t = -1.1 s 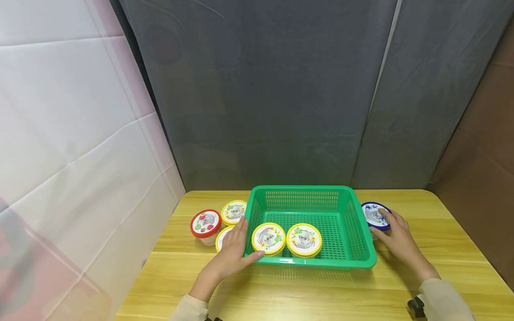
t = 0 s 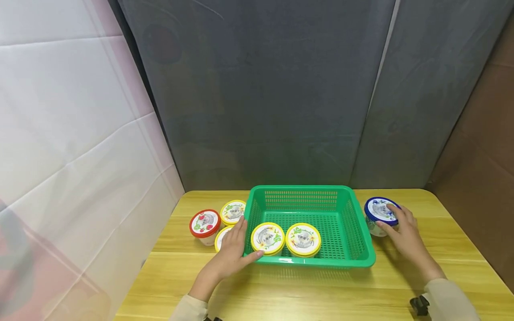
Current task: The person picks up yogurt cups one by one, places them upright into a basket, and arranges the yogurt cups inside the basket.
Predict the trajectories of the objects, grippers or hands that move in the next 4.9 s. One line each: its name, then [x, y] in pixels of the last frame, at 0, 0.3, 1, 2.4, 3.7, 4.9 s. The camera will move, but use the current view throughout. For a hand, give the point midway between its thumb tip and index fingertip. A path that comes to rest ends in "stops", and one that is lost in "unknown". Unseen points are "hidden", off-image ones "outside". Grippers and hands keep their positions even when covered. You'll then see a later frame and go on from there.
yogurt cup with blue lid: [381, 214] [384, 209] [384, 205] [354, 206] [342, 231] [340, 238]
right hand: [371, 211] [374, 207] [374, 203] [346, 210] [333, 237] [336, 247]

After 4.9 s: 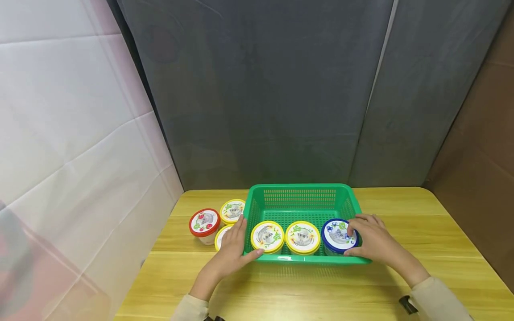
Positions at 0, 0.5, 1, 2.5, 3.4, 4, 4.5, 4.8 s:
right hand: [336, 245] [336, 246] [333, 242] [335, 234] [339, 232] stops

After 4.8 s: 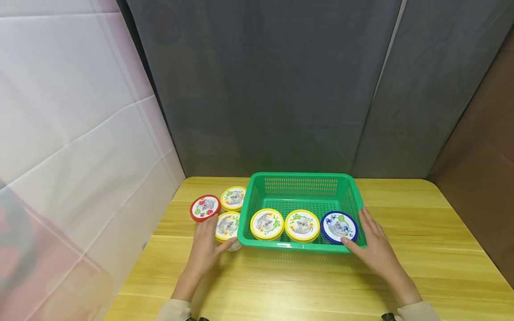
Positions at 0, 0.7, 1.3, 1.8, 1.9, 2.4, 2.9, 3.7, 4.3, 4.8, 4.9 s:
yogurt cup with yellow lid: [228, 228] [218, 224] [217, 210] [219, 203] [220, 202] [231, 192] [249, 184] [274, 185] [280, 191] [276, 194] [276, 195]
left hand: [216, 225] [206, 221] [205, 208] [207, 201] [208, 200] [218, 189] [237, 181] [265, 177] [269, 184] [267, 189] [266, 190]

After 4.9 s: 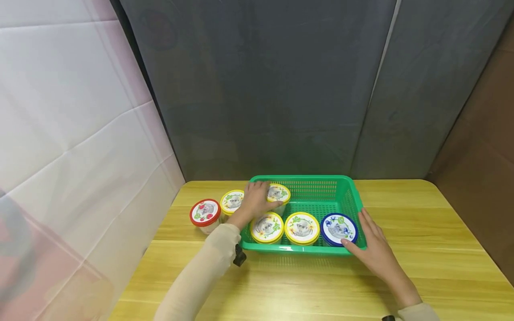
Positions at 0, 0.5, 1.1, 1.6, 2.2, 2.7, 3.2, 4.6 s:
left hand: [265, 192] [264, 195] [264, 199] [263, 198] [262, 199] [261, 198] [259, 193] [199, 209]

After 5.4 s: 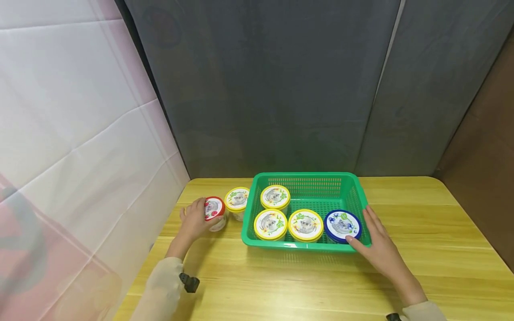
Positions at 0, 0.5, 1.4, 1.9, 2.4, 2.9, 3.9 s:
yogurt cup with red lid: [212, 212] [210, 209] [210, 191] [215, 186] [222, 182] [231, 179] [261, 170]
left hand: [203, 207] [200, 203] [201, 187] [206, 181] [213, 178] [221, 174] [251, 166]

